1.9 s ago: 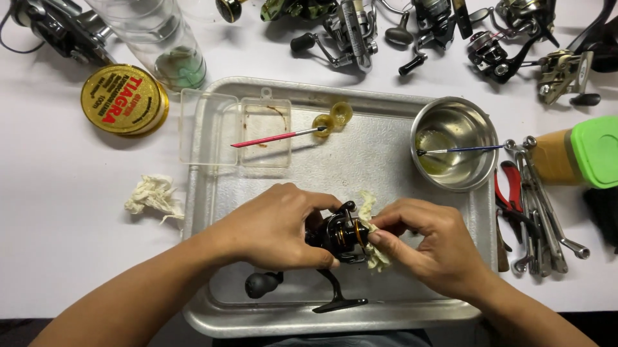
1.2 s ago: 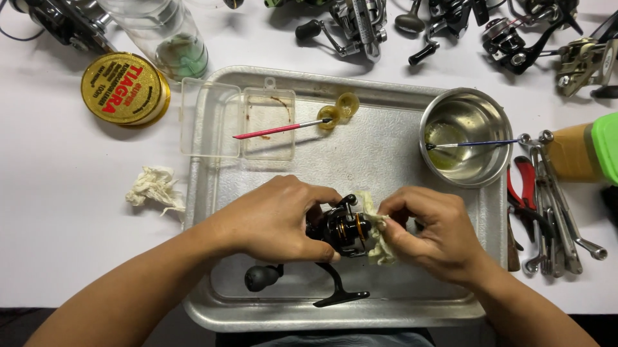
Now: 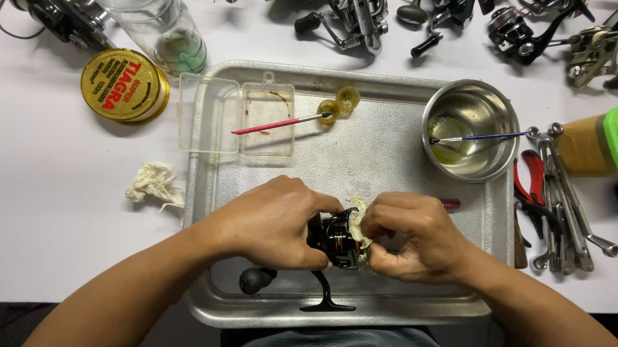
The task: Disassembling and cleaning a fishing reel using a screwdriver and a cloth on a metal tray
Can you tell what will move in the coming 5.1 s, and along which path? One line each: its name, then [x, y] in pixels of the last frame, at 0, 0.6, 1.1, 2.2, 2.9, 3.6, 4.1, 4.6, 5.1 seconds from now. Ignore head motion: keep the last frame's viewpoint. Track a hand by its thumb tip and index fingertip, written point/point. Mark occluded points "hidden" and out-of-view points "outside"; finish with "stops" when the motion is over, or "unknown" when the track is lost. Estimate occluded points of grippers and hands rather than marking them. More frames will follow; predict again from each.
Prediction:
black spinning fishing reel: [322, 241] [321, 243] [319, 234] [329, 225] [334, 171] [318, 175] stops
stained yellowish cloth: [360, 231] [361, 233] [375, 273] stops
small black drag knob: hidden hidden [360, 228] [369, 213] [383, 175] [363, 182] stops
black and gold reel spool: [349, 239] [348, 241] [347, 229] [354, 215] [369, 174] [351, 181] stops
left hand: [322, 260]/[320, 234] [322, 262]/[318, 236] [327, 259]/[331, 217] [338, 239]/[345, 207] [352, 207]/[341, 128] [330, 152]/[309, 149] [327, 157]/[308, 147] [329, 154]/[310, 151] [330, 162]/[311, 150]
right hand: [378, 241]/[369, 237] [377, 243]/[370, 239] [389, 273]/[391, 263] [369, 226]/[354, 204] [378, 183]/[373, 166] [367, 198]/[366, 198] [362, 191]/[362, 183] [371, 188]/[367, 177] [366, 190]/[368, 188]

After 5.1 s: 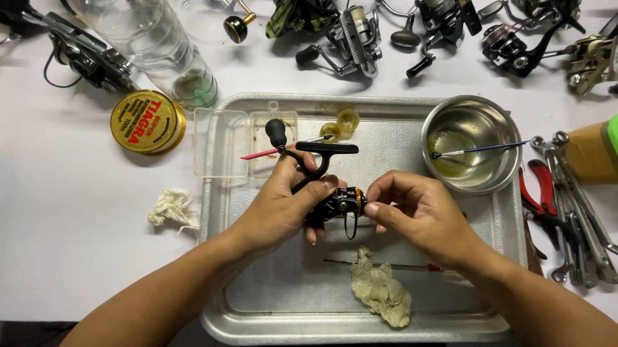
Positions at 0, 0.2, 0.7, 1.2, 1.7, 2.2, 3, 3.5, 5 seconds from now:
black spinning fishing reel: [323, 200] [322, 201] [321, 202] [321, 201] [321, 202] [326, 206] [322, 205] [309, 194] [300, 182]
small black drag knob: [366, 201] [365, 204] [364, 204] [364, 204] [366, 205] [368, 213] [363, 215] [387, 172] [378, 146]
black and gold reel spool: [354, 201] [353, 203] [353, 204] [351, 204] [353, 204] [356, 212] [351, 211] [339, 202] [380, 179]
left hand: [331, 183]/[314, 172] [332, 184]/[318, 173] [332, 183]/[317, 173] [330, 182]/[315, 172] [334, 186]/[316, 175] [340, 193]/[324, 172] [330, 189]/[316, 174] [319, 175]/[302, 165] [303, 146]/[311, 168]
right hand: [367, 209]/[369, 206] [365, 215]/[367, 206] [362, 216]/[364, 206] [365, 212]/[366, 207] [365, 203]/[365, 223] [359, 221]/[361, 217] [363, 222]/[367, 212] [387, 174]/[397, 172] [381, 198]/[380, 164]

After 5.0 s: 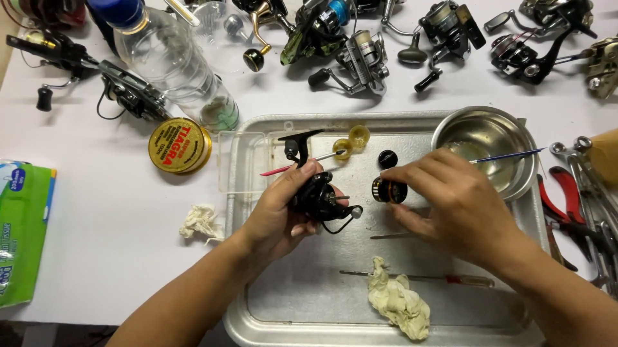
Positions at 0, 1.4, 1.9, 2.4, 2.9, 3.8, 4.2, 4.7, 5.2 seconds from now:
black spinning fishing reel: [312, 195] [317, 188] [316, 184] [323, 185] [330, 189] [362, 196] [363, 192] [358, 200] [361, 194]
black and gold reel spool: [389, 190] [405, 183] [400, 196] [416, 159] [389, 187] [390, 179] stops
left hand: [314, 161]/[322, 181] [315, 169]/[312, 170] [315, 174]/[312, 165] [325, 183]/[304, 162] [327, 181]/[315, 172] [345, 216]/[332, 216] [350, 209]/[340, 205] [343, 199]/[322, 196] [350, 208]/[330, 207]
right hand: [391, 208]/[388, 175] [397, 204]/[395, 162] [391, 211]/[390, 182] [412, 181]/[420, 139] [399, 194]/[382, 173] [383, 200]/[376, 214] [382, 201]/[379, 208] [367, 215]/[375, 193] [374, 203]/[379, 189]

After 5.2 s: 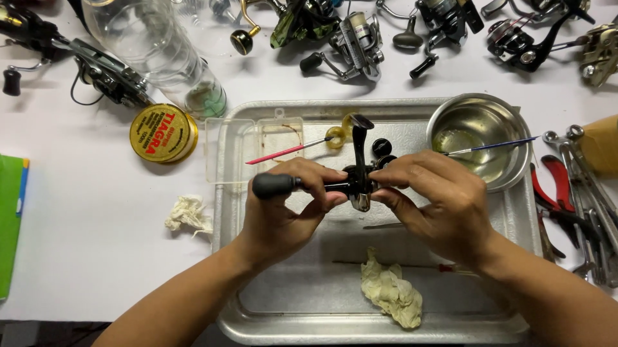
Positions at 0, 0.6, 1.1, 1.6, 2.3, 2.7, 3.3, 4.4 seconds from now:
black spinning fishing reel: [357, 183] [363, 187] [368, 186] [366, 186] [366, 179] [368, 178] [374, 182] [313, 238]
left hand: [345, 198]/[325, 198] [346, 224]/[331, 234] [343, 223]/[332, 232] [341, 203]/[338, 220] [355, 207]/[338, 203] [352, 207]/[337, 195] [344, 187]/[362, 169] [331, 253]/[320, 211]
right hand: [370, 192]/[376, 178] [368, 218]/[381, 193] [362, 217]/[386, 205] [361, 219]/[384, 198] [373, 207]/[394, 188] [373, 206]/[393, 188] [373, 213]/[396, 199] [602, 207]/[598, 199]

